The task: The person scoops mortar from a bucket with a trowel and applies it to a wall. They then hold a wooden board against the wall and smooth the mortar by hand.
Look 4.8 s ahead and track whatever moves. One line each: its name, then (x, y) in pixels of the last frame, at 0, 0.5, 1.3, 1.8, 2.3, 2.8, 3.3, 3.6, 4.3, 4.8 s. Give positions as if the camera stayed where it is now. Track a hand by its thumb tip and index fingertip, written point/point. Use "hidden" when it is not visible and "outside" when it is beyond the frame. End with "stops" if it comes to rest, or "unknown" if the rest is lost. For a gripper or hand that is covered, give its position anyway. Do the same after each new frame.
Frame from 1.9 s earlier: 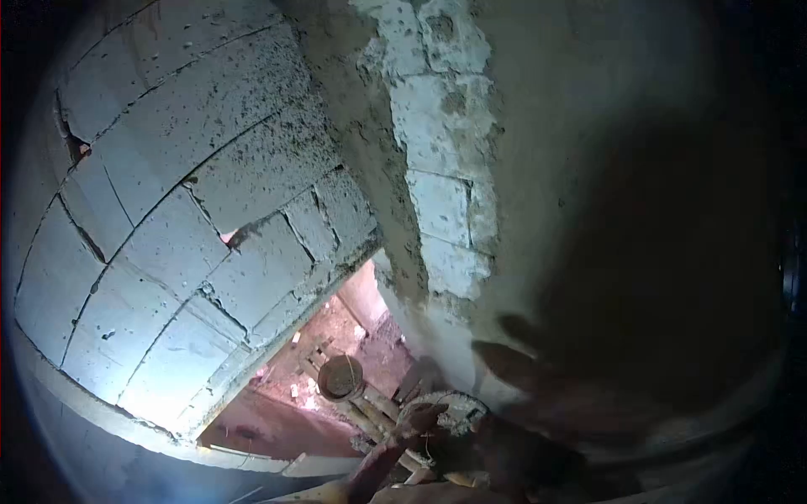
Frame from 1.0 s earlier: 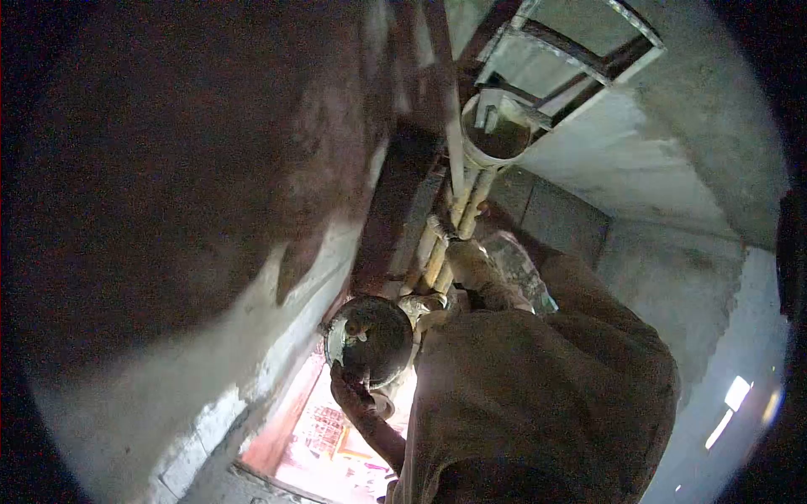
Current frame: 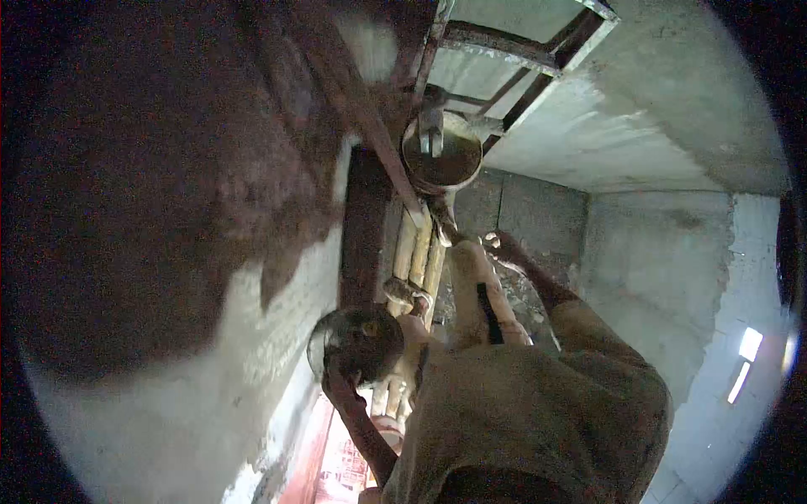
small mortar-coated bucket: (356, 345) (372, 289) (400, 260) (391, 259) (407, 261) (382, 244) (349, 237) (337, 280) (349, 337) (374, 341)
wooden-handled trowel: (366, 331) (379, 295) (417, 271) (408, 267) (430, 267) (406, 226) (372, 234) (346, 241) (343, 310) (362, 329)
plastic water dipper: (431, 125) (433, 127) hidden hidden (443, 154) (439, 154) (386, 212) (373, 266) (385, 253) (436, 161)
left hand: (346, 361)/(335, 347) (365, 325)/(369, 330) (395, 286)/(397, 290) (396, 282)/(397, 286) (408, 297)/(409, 303) (391, 265)/(386, 265) (357, 244)/(349, 235) (345, 274)/(347, 268) (341, 350)/(344, 345) (375, 379)/(366, 372)
right hand: (485, 241)/(488, 232) (438, 140)/(441, 134) (458, 172)/(465, 166) (464, 185)/(468, 180) (450, 163)/(452, 158) (463, 167)/(451, 164) (428, 226)/(409, 231) (415, 262)/(390, 273) (416, 245)/(396, 257) (442, 171)/(432, 163)

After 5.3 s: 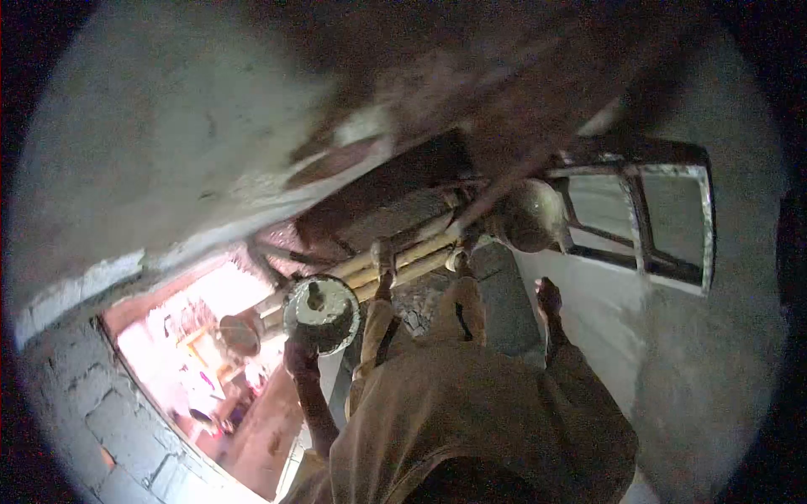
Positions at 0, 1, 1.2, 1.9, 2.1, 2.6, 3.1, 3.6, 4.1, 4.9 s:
small mortar-coated bucket: (320, 315) (310, 363) (301, 361) (277, 320) (281, 313) (274, 317) (268, 313) (270, 312) (278, 305) (282, 309)
wooden-handled trowel: (314, 296) (299, 349) (291, 346) (272, 303) (278, 297) (269, 297) (264, 295) (256, 302) (271, 298) (267, 300)
left hand: (306, 337)/(295, 330) (294, 378)/(301, 381) (292, 373)/(297, 373) (276, 325)/(279, 324) (277, 319)/(281, 317) (259, 320)/(263, 317) (263, 324)/(265, 322) (265, 331)/(268, 327) (285, 324)/(291, 324) (281, 327)/(287, 327)
right hand: (537, 280)/(538, 277) (469, 179)/(461, 174) (422, 189)/(411, 181) (285, 263)/(274, 262) (281, 294)/(266, 287) (275, 299)/(265, 290) (264, 299)/(262, 295) (255, 306)/(253, 299) (273, 294)/(267, 293) (265, 295)/(260, 297)

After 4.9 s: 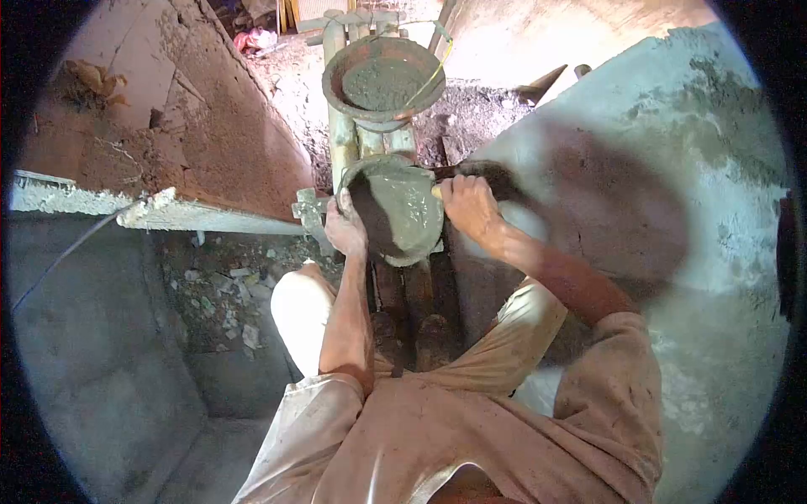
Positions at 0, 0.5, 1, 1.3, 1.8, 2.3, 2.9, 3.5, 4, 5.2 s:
wooden-handled trowel: (436, 192) (422, 236) (397, 228) (421, 211) (426, 194) (429, 186) (398, 235) (430, 197) (413, 238) (417, 227)
left hand: (347, 187)/(338, 192) (339, 191)/(337, 194) (324, 194)/(323, 198) (332, 194)/(332, 198) (334, 193)/(335, 198) (332, 195)/(333, 199) (330, 195)/(331, 200) (340, 194)/(339, 199) stops
right hand: (453, 194)/(452, 179) (427, 252)/(426, 232) (402, 219)/(394, 233) (426, 230)/(427, 209) (439, 215)/(427, 191) (443, 195)/(431, 176) (394, 235)/(391, 234) (442, 210)/(435, 196) (422, 256)/(423, 245) (441, 239)/(428, 218)

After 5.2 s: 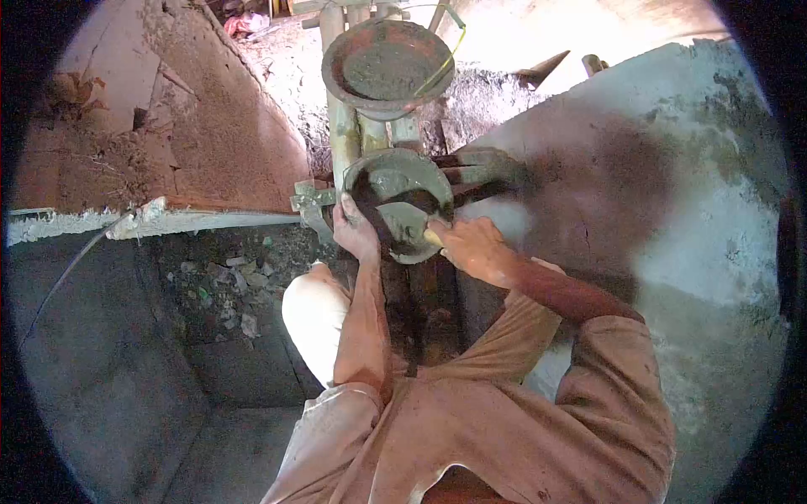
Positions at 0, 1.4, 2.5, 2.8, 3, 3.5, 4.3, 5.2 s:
small mortar-coated bucket: (397, 205) (389, 201) (389, 204) (386, 205) (384, 203) stops
wooden-handled trowel: (429, 229) (427, 229) (417, 233) (438, 198) (416, 226) (391, 204) (412, 216) (374, 216)
left hand: (344, 191)/(344, 195) (337, 191)/(339, 194) (332, 193)/(334, 198) (330, 195)/(332, 199) (325, 194)/(326, 199) (322, 200)/(326, 204) stops
right hand: (454, 242)/(441, 219) (438, 244)/(437, 224) (419, 247)/(420, 239) (447, 216)/(444, 197) (426, 238)/(421, 225) (405, 218)/(394, 204) (431, 221)/(418, 208) (378, 195)/(387, 192)

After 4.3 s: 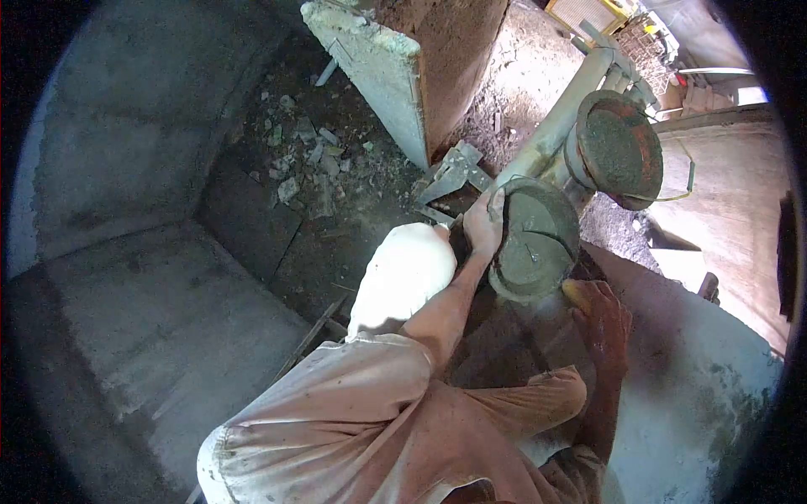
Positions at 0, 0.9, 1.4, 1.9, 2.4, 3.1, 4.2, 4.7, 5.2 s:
wooden-handled trowel: (567, 285) (536, 250) (559, 259) (543, 269) (580, 228) (567, 245) (547, 264) (559, 215) (525, 268)
right hand: (576, 302)/(577, 284) (553, 241)/(561, 246) (577, 234)/(579, 241) (552, 256)/(563, 262) (587, 204)/(591, 214) (583, 225)/(585, 235) (537, 251)/(544, 256) (560, 203)/(565, 207) (512, 269)/(523, 265)

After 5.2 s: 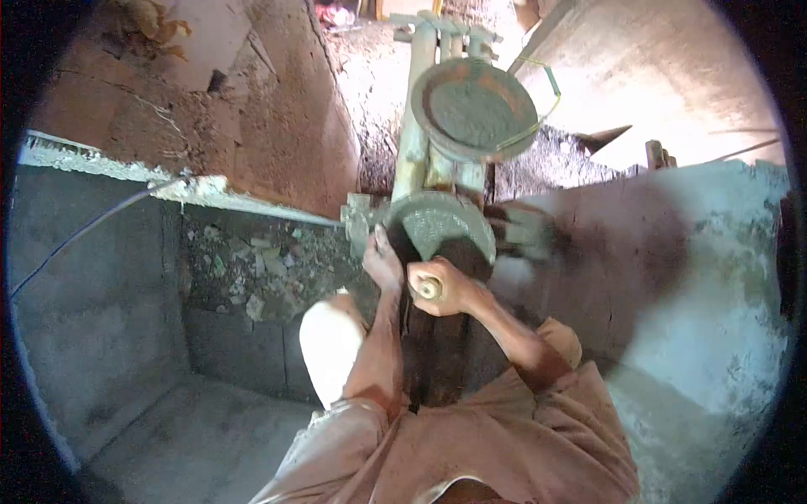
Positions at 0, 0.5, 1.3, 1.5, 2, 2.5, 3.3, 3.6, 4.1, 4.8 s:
small mortar-coated bucket: (438, 239) (439, 247) (439, 247) (441, 245) (435, 247) (440, 249) (461, 258) (464, 256) (458, 255) (468, 259)
wooden-handled trowel: (429, 283) (465, 231) (470, 237) (456, 260) (483, 246) (492, 273) (501, 249) (489, 284) (481, 275) (493, 276)
left hand: (379, 223)/(381, 228) (382, 225)/(386, 230) (386, 226)/(385, 227) (388, 226)/(384, 227) (387, 226)/(383, 227) (385, 227)/(385, 230) (425, 230)/(419, 227) (426, 231)/(420, 226) (419, 228)/(414, 226) (437, 239)/(429, 232)
right hand: (418, 291)/(425, 282) (472, 207)/(480, 216) (459, 210)/(469, 218) (442, 248)/(453, 253) (473, 230)/(483, 238) (486, 279)/(501, 270) (508, 263)/(510, 258) (494, 310)/(493, 294) (489, 283)/(490, 271) (502, 293)/(502, 280)

